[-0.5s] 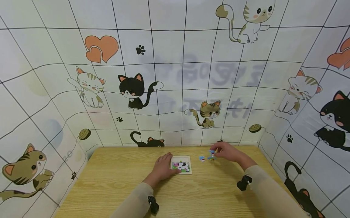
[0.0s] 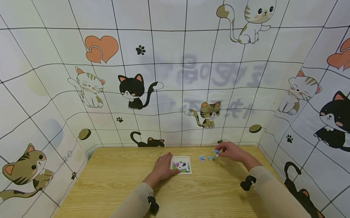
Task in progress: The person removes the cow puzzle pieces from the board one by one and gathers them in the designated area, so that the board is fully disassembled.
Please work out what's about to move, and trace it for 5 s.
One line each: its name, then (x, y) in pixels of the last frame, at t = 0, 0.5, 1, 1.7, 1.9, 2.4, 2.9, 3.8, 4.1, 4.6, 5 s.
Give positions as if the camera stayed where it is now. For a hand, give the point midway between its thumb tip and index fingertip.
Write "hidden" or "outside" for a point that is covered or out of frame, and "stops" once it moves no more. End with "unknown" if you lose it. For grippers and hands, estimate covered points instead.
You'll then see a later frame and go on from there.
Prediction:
blue corner puzzle piece: (217, 153) (219, 153) (219, 157) (219, 159) (219, 159) (220, 158) (220, 159) hidden hidden (219, 159) (219, 159)
right hand: (218, 153) (221, 154) (222, 156) (222, 159) (222, 159) (222, 159) (222, 159) (214, 157) (206, 158) (192, 161) (181, 162)

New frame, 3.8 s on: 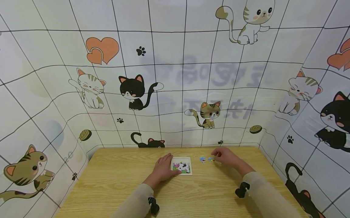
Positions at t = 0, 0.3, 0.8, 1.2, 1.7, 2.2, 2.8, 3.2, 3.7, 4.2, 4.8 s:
pink puzzle piece: (176, 165) (176, 165) (176, 165) (176, 165) (176, 165) (176, 165) (176, 164) (176, 164) (176, 164) (177, 162) (183, 162)
right hand: (215, 157) (207, 159) (192, 162) (182, 163) (177, 166) (177, 166) (178, 166) (177, 165) (177, 166) (178, 163) (184, 162)

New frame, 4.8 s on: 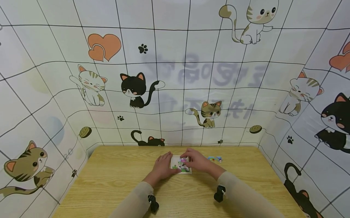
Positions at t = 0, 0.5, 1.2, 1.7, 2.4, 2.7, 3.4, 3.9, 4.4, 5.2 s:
pink puzzle piece: (183, 160) (189, 160) (198, 161) (202, 161) (203, 162) (204, 164) stops
right hand: (184, 161) (190, 161) (198, 161) (202, 162) (205, 163) (206, 164) stops

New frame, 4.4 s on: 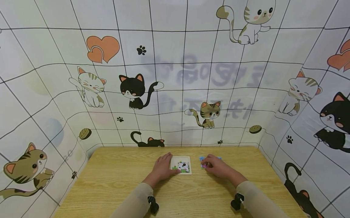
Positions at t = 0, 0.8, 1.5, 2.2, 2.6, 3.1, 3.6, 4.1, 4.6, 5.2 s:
right hand: (205, 167) (205, 166) (200, 164) (184, 164) stops

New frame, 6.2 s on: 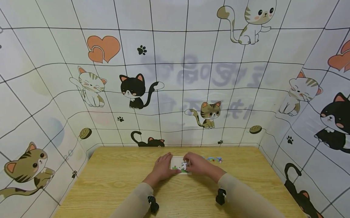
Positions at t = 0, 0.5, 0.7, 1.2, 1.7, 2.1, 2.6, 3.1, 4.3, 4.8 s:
white cow puzzle piece: (185, 165) (189, 166) (191, 165) (196, 165) (202, 164) (206, 164) (211, 165) (213, 165) stops
right hand: (187, 165) (192, 165) (194, 165) (200, 164) (205, 164) (210, 164) (213, 163) (215, 164) stops

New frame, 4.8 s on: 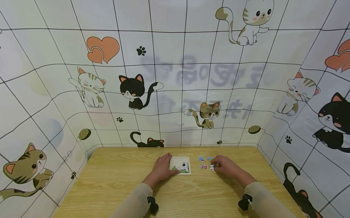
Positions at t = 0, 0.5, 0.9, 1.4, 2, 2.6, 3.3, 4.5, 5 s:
right hand: (214, 166) (215, 166) (215, 166) (214, 166) (210, 165) (195, 164) (186, 168) stops

